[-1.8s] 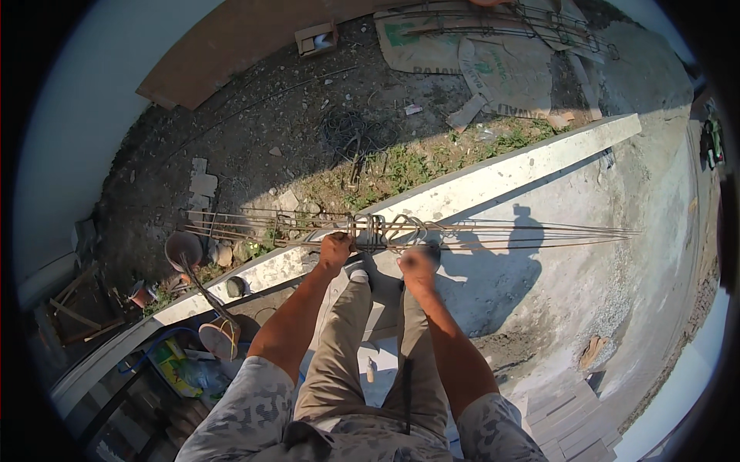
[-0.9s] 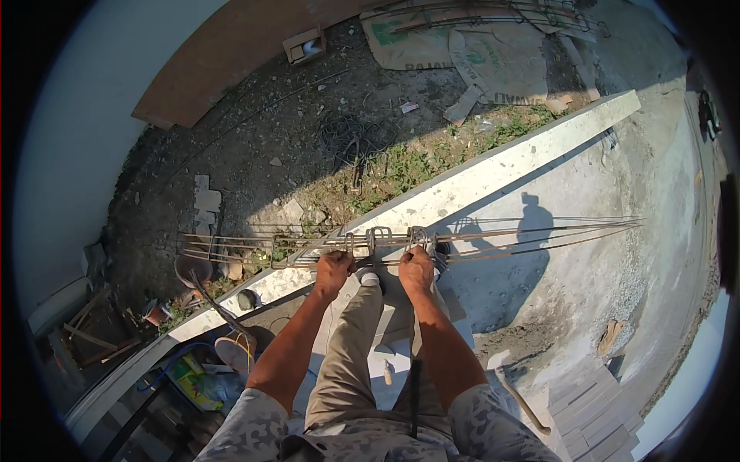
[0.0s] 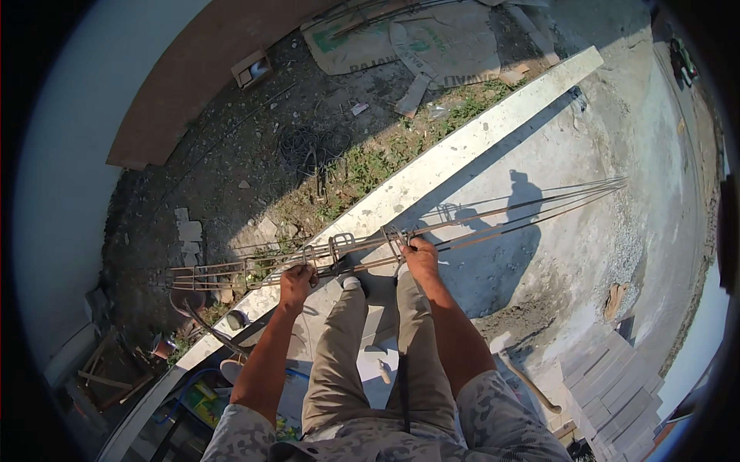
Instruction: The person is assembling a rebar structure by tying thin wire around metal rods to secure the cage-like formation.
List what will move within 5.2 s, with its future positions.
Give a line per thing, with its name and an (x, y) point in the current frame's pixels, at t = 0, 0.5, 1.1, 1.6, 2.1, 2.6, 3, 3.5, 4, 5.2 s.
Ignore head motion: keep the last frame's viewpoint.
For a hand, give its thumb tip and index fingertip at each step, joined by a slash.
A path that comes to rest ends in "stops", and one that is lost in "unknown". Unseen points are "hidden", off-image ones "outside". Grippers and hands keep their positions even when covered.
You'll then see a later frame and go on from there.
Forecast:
rebar cage with rectangular stirrups: (370, 251) (379, 249) (360, 253) (356, 255) (349, 258) (371, 254) (366, 257) (362, 263) (365, 250) (402, 249)
left hand: (310, 266)/(314, 274) (301, 271)/(305, 279) (309, 268)/(314, 277) (310, 269)/(315, 278) (319, 272)/(323, 279) (316, 271)/(322, 279) (317, 271)/(322, 278) (318, 271)/(323, 282) (330, 258)/(335, 267) (388, 255)/(390, 261)
right hand: (404, 244)/(411, 246) (524, 207)/(531, 207) (391, 240)/(400, 234) (406, 244)/(410, 241) (370, 256)/(376, 256) (450, 236)/(451, 239) (458, 239)/(458, 247) (469, 245)/(469, 256) (486, 224)/(485, 235) (506, 230)/(506, 239)

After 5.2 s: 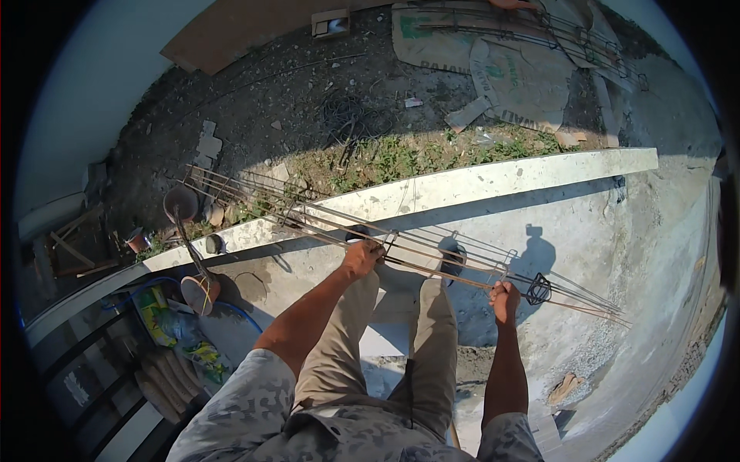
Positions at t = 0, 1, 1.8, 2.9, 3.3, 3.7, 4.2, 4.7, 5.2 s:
rebar cage with rectangular stirrups: (399, 251) (423, 250) (422, 250) (470, 264) (487, 262) (485, 260) (485, 257) (484, 260) (472, 259)
left hand: (384, 251)/(383, 256) (397, 248)/(389, 251) (392, 249)/(386, 251) (377, 247)/(372, 254) (368, 245)/(368, 251) (366, 241)/(366, 248) (367, 242)/(368, 247) (365, 242)/(364, 248) (373, 241)/(369, 247)
right hand: (500, 281)/(496, 289) (486, 272)/(486, 281) (479, 267)/(478, 273) (541, 286)/(545, 289) (564, 288)/(567, 289) (538, 276)/(541, 275) (535, 270)/(537, 271) (544, 280)/(548, 279) (515, 321)/(519, 319)

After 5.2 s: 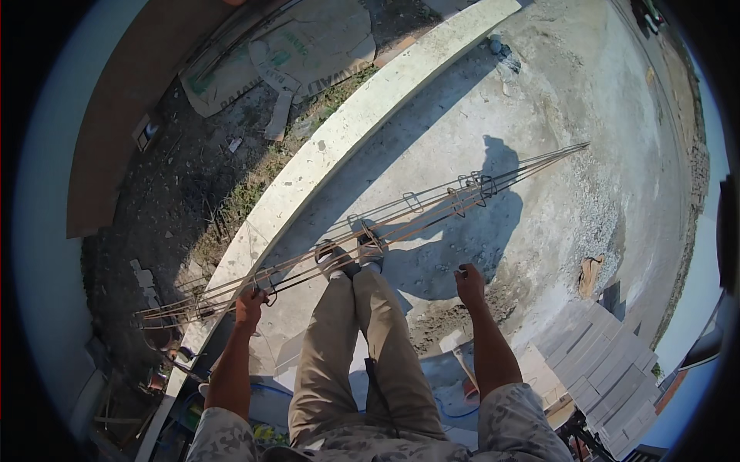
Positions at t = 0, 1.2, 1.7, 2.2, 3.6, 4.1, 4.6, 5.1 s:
rebar cage with rectangular stirrups: (368, 243) (426, 208) (441, 204) (461, 198) (482, 186) (493, 183) (502, 181) (496, 182)
thin tie wire: hidden (363, 203) (428, 164) (443, 158) (496, 147) (518, 139) (518, 139) (523, 140)
left hand: (262, 291)/(265, 296) (404, 260)/(403, 267) (467, 239)/(466, 249) (473, 211)/(466, 214) (495, 185)/(490, 189) (527, 178)/(524, 183) (527, 171)/(523, 176) (524, 175)/(519, 181)
right hand: (456, 272)/(461, 267) (477, 194)/(481, 192) (506, 187)/(509, 186) (519, 182)/(520, 180) (518, 182)/(523, 179) (532, 182)/(534, 180) (529, 183)/(527, 179) (521, 173)/(521, 178)

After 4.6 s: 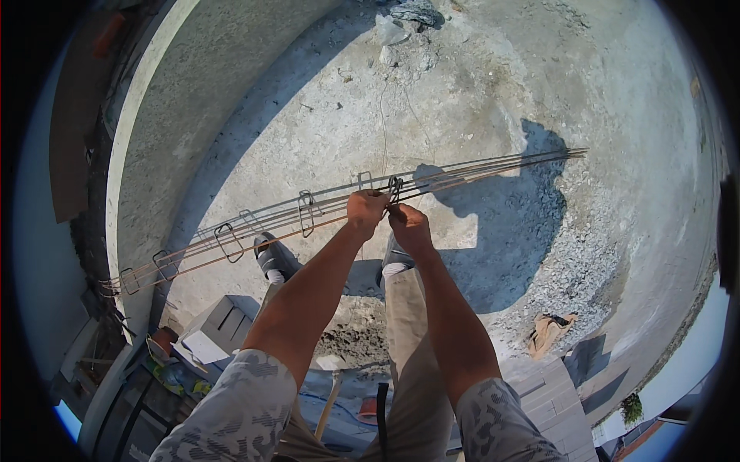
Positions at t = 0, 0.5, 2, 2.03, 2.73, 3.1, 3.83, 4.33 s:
rebar cage with rectangular stirrups: (330, 211) (327, 210) (331, 212) (332, 212) (336, 207) (360, 200) (355, 199) (338, 205)
thin tie wire: (385, 139) (404, 138) (397, 138) (398, 138) (405, 138) (430, 127) (425, 131) (422, 135)
left hand: (392, 194)/(389, 201) (390, 200)/(382, 208) (396, 206)/(394, 204) (395, 206)/(394, 205) (373, 232)/(412, 212) (442, 189)/(439, 186) (440, 196)/(440, 189) (436, 212)/(444, 190)
right hand: (393, 215)/(392, 208) (392, 194)/(391, 202) (428, 196)/(429, 195) (430, 197)/(431, 195) (486, 187)/(484, 182) (494, 186)/(493, 181) (515, 178)/(523, 173) (440, 196)/(437, 186)

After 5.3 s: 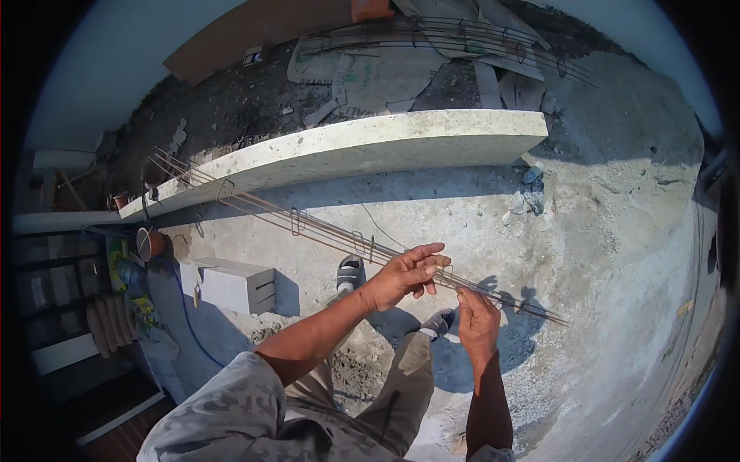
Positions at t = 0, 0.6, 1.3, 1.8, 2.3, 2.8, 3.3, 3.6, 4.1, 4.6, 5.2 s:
left hand: (434, 268)/(442, 252) (241, 269)/(255, 264) (224, 301)/(233, 298) (180, 272)/(188, 271) (170, 256)/(176, 249) (170, 267)/(174, 267) (150, 272)/(156, 274) (155, 297)/(160, 297) (149, 301)/(155, 302) (138, 285)/(143, 289) (147, 302)/(152, 303)
right hand: (462, 296)/(462, 285) (339, 372)/(341, 368) (269, 351)/(272, 348) (192, 313)/(198, 301) (211, 254)/(219, 253) (240, 275)/(245, 277) (214, 325)/(225, 329) (219, 341)/(229, 345) (211, 338)/(220, 339) (189, 343)/(195, 348) (202, 361)/(208, 364)

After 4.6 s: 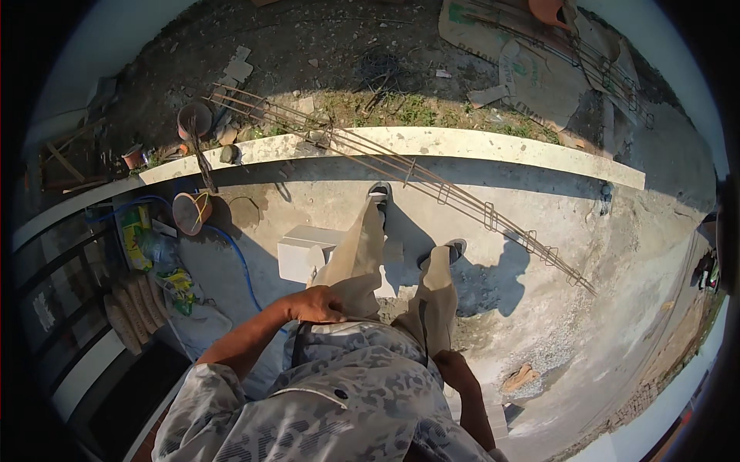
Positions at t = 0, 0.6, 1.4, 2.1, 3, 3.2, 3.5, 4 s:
pincers with yellow-green handles: (375, 98) (375, 98) (375, 98) (373, 97) (381, 66) (369, 54) (371, 65) (430, 132)
left hand: (343, 320)/(337, 317) (357, 334)/(349, 329) (376, 159)/(370, 157) (379, 89)/(379, 87) (382, 70)/(377, 69) (376, 63)/(376, 61) (379, 65)/(380, 55) (422, 109)/(424, 118)
right hand: (433, 360)/(433, 360) (439, 369)/(437, 368) (479, 313)/(480, 317) (497, 283)/(495, 285) (489, 285)/(492, 286) (490, 288)/(494, 288) (492, 282)/(492, 281) (497, 266)/(507, 265)

